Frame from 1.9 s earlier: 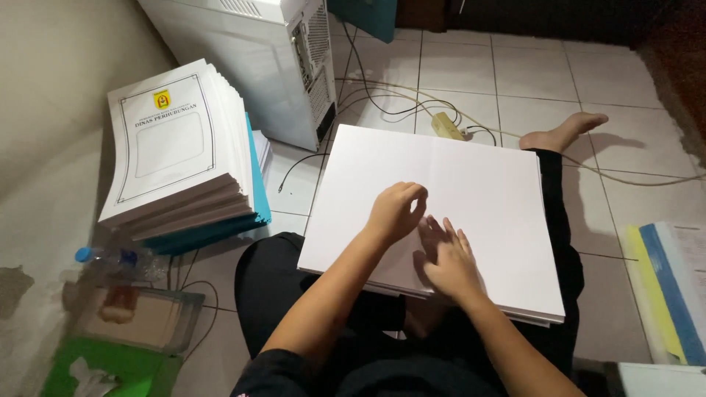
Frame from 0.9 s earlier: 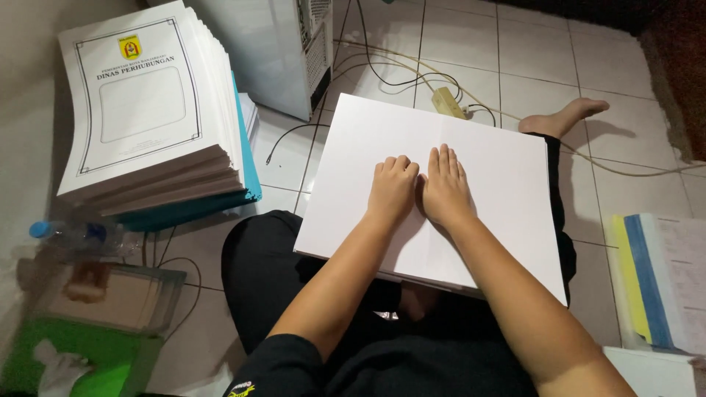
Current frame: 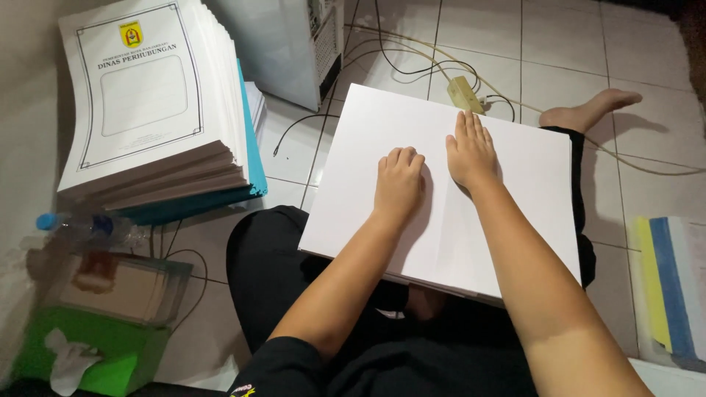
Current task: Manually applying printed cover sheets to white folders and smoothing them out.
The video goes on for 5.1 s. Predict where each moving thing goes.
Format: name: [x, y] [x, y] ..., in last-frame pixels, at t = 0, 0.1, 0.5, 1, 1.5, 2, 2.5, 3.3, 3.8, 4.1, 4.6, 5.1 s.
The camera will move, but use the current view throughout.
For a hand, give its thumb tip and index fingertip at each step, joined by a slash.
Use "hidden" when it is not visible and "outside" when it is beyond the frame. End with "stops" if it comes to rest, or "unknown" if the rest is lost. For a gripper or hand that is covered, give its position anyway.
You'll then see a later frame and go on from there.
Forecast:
left hand: [414, 174]/[420, 165] [417, 177]/[421, 164] [447, 260]/[452, 227] [469, 154]/[467, 130] [451, 190]/[450, 164] [418, 189]/[427, 164] [421, 186]/[424, 167] [460, 210]/[461, 182] [467, 134]/[460, 111] [437, 177]/[431, 152] [418, 181]/[418, 153] [415, 181]/[418, 157]
right hand: [452, 136]/[464, 117] [470, 145]/[482, 127] [493, 160]/[504, 140] [494, 164]/[506, 144] [491, 163]/[503, 142] [440, 225]/[451, 194] [441, 128]/[457, 109] [490, 175]/[508, 155] [491, 176]/[508, 156] [486, 178]/[506, 157] [434, 172]/[447, 147] [485, 129]/[507, 115]

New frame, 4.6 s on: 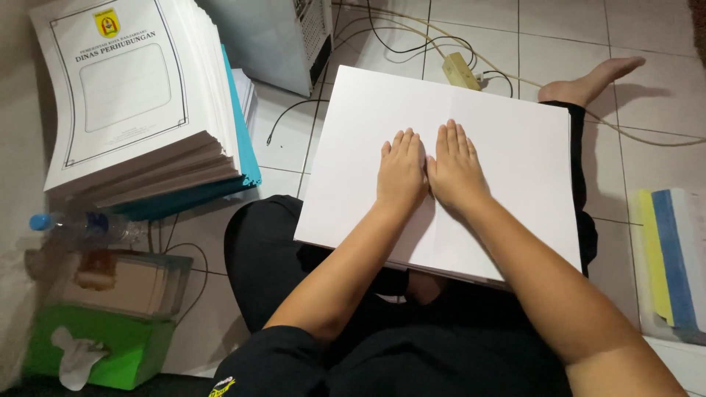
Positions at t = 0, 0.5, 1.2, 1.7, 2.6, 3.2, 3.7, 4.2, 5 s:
white folder with printed cover: [121, 77] [121, 77] [121, 77] [121, 77] [118, 80] [465, 145] [526, 198] [518, 193] [530, 169]
left hand: [416, 165]/[415, 136] [413, 165]/[415, 140] [453, 192]/[454, 163] [466, 145]/[467, 118] [206, 135]/[190, 121] [514, 263]/[530, 255] [451, 191]/[455, 161] [457, 206]/[457, 161] [466, 183]/[457, 161]
right hand: [432, 156]/[445, 129] [484, 108]/[506, 92] [489, 137]/[507, 118] [487, 137]/[506, 117] [403, 187]/[415, 157] [527, 178]/[508, 156] [576, 231]/[596, 199] [570, 228]/[575, 207] [575, 192]/[547, 183]

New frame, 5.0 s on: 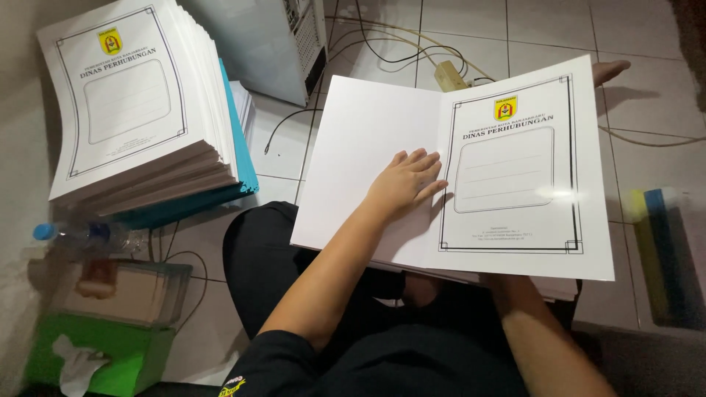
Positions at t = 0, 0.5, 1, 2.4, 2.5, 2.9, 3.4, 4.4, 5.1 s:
white folder with printed cover: [513, 171] [450, 180] [432, 179] stops
left hand: [448, 185]/[441, 164] [285, 131]/[327, 102] [410, 166]/[405, 141] [402, 168]/[401, 144] [401, 168]/[402, 144] [401, 166]/[400, 143] [401, 166]/[399, 143] [423, 182]/[414, 155] [446, 138]/[438, 116]
right hand: [554, 191]/[529, 183] [436, 202]/[429, 183] [425, 208]/[420, 190] [416, 143]/[436, 122] [419, 125]/[440, 106] [418, 130]/[438, 111] [409, 158]/[428, 136] [478, 154]/[501, 137] [480, 155]/[503, 136]

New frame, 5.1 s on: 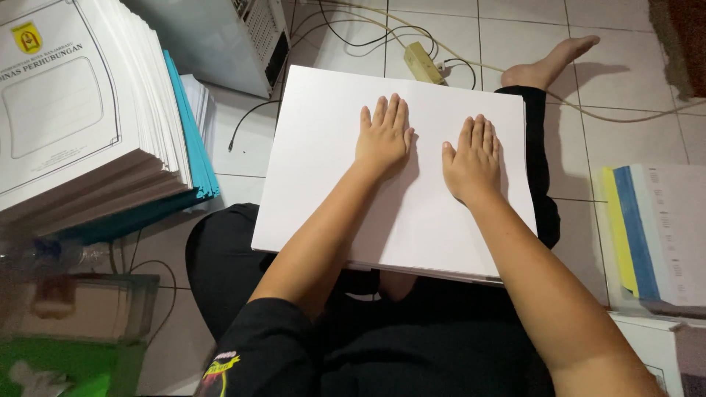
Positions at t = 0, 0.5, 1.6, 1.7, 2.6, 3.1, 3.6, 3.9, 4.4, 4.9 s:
left hand: [411, 127]/[403, 103] [373, 163]/[377, 134] [382, 156]/[383, 129] [381, 155]/[381, 128] [385, 154]/[371, 124] [410, 126]/[407, 101] [393, 144]/[395, 115] [389, 142]/[392, 115] [385, 139]/[384, 112] [387, 140]/[381, 115]
right hand: [447, 144]/[470, 122] [393, 177]/[393, 142] [425, 167]/[451, 144] [400, 161]/[418, 134] [444, 201]/[469, 176] [446, 198]/[465, 169] [407, 143]/[410, 115] [407, 152]/[404, 123] [409, 160]/[409, 131] [393, 118]/[398, 93]

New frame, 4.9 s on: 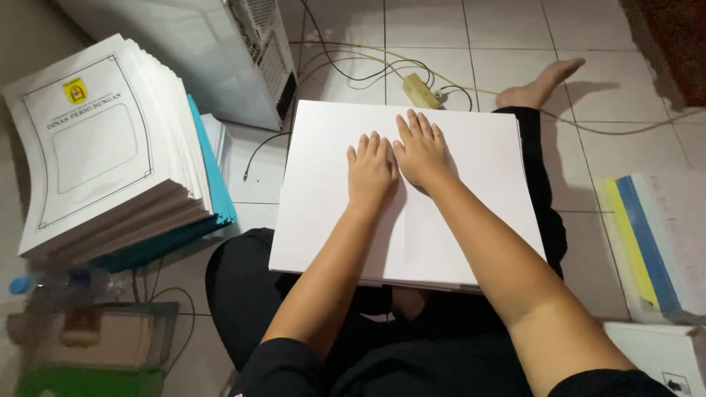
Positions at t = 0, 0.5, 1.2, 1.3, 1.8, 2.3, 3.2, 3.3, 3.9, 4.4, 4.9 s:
left hand: [393, 164]/[385, 141] [387, 159]/[380, 135] [424, 167]/[418, 144] [425, 142]/[416, 122] [424, 162]/[413, 137] [406, 195]/[401, 168] [399, 192]/[394, 164] [414, 205]/[412, 175] [417, 168]/[424, 144] [411, 222]/[404, 193] [268, 173]/[268, 152]
right hand: [396, 143]/[399, 121] [448, 153]/[475, 140] [457, 161]/[484, 148] [457, 161]/[484, 149] [454, 158]/[483, 148] [412, 179]/[417, 152] [438, 165]/[455, 141] [439, 168]/[456, 143] [439, 168]/[455, 142] [441, 170]/[457, 143] [374, 208]/[387, 172]

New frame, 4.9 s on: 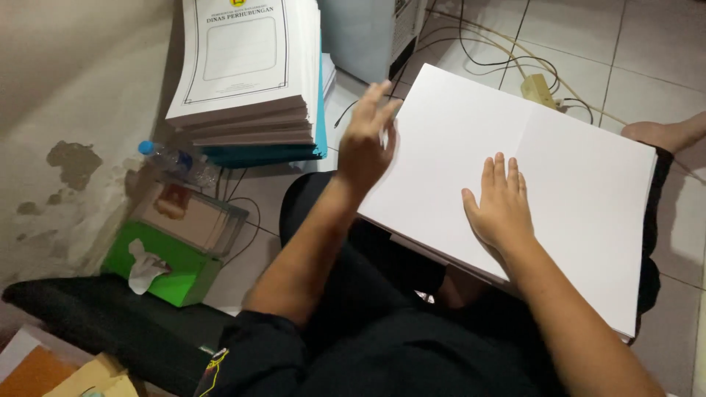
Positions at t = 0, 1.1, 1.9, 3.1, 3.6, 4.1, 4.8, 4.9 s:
white folder with printed cover: [239, 42] [250, 49] [584, 225] [579, 213] [600, 191] [516, 190] [504, 185] [504, 185]
left hand: [386, 121]/[396, 100] [271, 65]/[277, 60] [538, 195]/[541, 179] [505, 213]/[516, 161] [511, 211]/[518, 163] [466, 120]/[480, 117] [484, 161]/[494, 138] [483, 164]/[492, 138]
right hand: [465, 191]/[490, 161] [465, 189]/[485, 164] [643, 249]/[654, 229] [636, 236]/[662, 208] [664, 217]/[617, 188] [488, 204]/[502, 179] [483, 210]/[500, 182] [487, 200]/[499, 173]

